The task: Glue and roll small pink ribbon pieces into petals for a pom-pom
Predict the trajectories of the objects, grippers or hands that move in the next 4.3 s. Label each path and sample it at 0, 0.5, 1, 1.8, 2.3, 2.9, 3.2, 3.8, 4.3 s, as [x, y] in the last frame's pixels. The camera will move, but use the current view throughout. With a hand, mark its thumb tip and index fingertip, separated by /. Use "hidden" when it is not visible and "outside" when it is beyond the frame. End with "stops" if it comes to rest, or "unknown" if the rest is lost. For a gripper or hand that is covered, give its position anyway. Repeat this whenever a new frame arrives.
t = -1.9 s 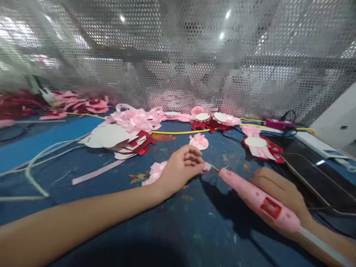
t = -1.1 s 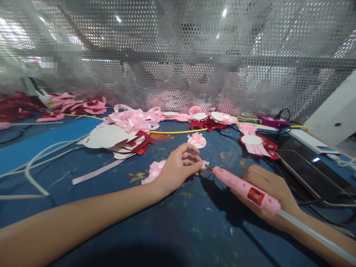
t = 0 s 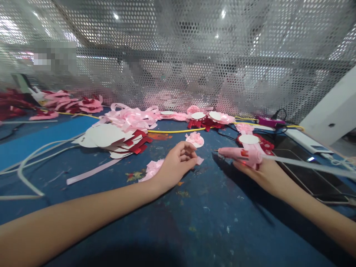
small pink ribbon piece: [199, 160] [198, 158] [199, 160] [218, 193] [219, 192] [220, 193] [221, 197] stops
left hand: [200, 159]/[195, 152] [199, 156]/[194, 150] [202, 159]/[194, 150] [220, 193]/[213, 171] [216, 188]/[216, 174] [217, 194]/[218, 179] [217, 197]/[221, 183] [218, 199]/[222, 187] [218, 199]/[223, 186]

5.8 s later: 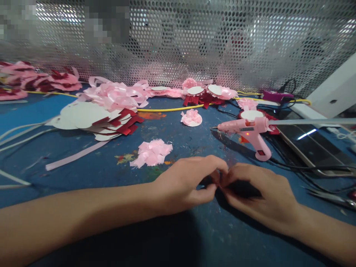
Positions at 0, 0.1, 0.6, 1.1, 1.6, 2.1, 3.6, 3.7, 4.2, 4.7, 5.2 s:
pink hot glue gun: [250, 131] [250, 131] [250, 131] [250, 131] [250, 131] [250, 131] [245, 129] [250, 130] [275, 169] [257, 190] [255, 188]
small pink ribbon piece: hidden hidden hidden hidden hidden hidden [206, 163] [204, 160] [200, 152] [201, 154] [201, 155]
left hand: [213, 186]/[226, 180] [212, 189]/[225, 184] [218, 189]/[234, 175] [218, 170]/[217, 170] [179, 117]/[175, 127] [155, 144]/[162, 143] [209, 164]/[201, 155] [207, 162]/[199, 151] [203, 152]/[190, 136] [204, 154]/[191, 137] [202, 155]/[193, 139]
right hand: [227, 185]/[227, 189] [226, 186]/[227, 190] [228, 183]/[232, 189] [229, 184]/[237, 191] [227, 189]/[234, 198] [225, 189]/[233, 198] [249, 147]/[251, 137] [251, 146]/[253, 137] [261, 160]/[254, 156] [256, 174]/[245, 175] [256, 174]/[247, 176]

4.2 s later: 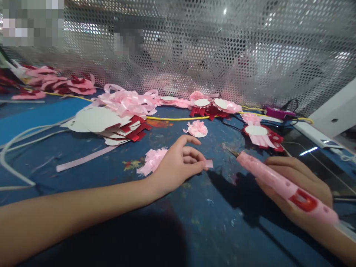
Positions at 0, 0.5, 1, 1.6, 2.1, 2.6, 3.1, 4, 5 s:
pink hot glue gun: [284, 188] [267, 208] [264, 206] [260, 188] [259, 147] stops
small pink ribbon piece: [209, 164] [209, 166] [209, 167] [210, 165] [211, 168] [218, 183] [217, 184] [220, 184] [221, 191]
left hand: [211, 164]/[199, 147] [213, 166]/[200, 149] [210, 167]/[202, 150] [210, 164]/[202, 149] [213, 168]/[205, 156] [221, 184]/[213, 161] [219, 183]/[215, 163] [213, 183]/[218, 167] [212, 190]/[223, 179]
right hand: [268, 177]/[261, 172] [264, 191]/[253, 191] [263, 191]/[254, 193] [260, 182]/[254, 182] [250, 159]/[263, 167] [240, 190]/[242, 185] [223, 187]/[221, 185] [226, 184]/[225, 190] [223, 191]/[227, 191]

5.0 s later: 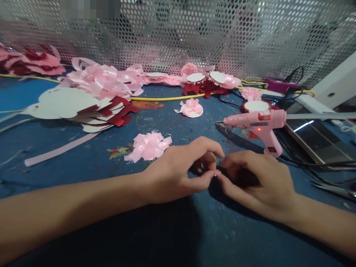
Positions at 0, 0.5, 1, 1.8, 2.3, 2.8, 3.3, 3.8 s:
left hand: [207, 172]/[219, 160] [208, 173]/[221, 165] [207, 170]/[218, 164] [208, 180]/[223, 172] [215, 183]/[224, 178] [209, 163]/[204, 163] [167, 102]/[152, 121] [173, 117]/[178, 118]
right hand: [219, 173]/[223, 172] [223, 172]/[229, 173] [223, 180]/[227, 174] [223, 182]/[220, 190] [225, 173]/[228, 180] [221, 179]/[227, 181] [220, 188]/[221, 193] [219, 189]/[223, 196]

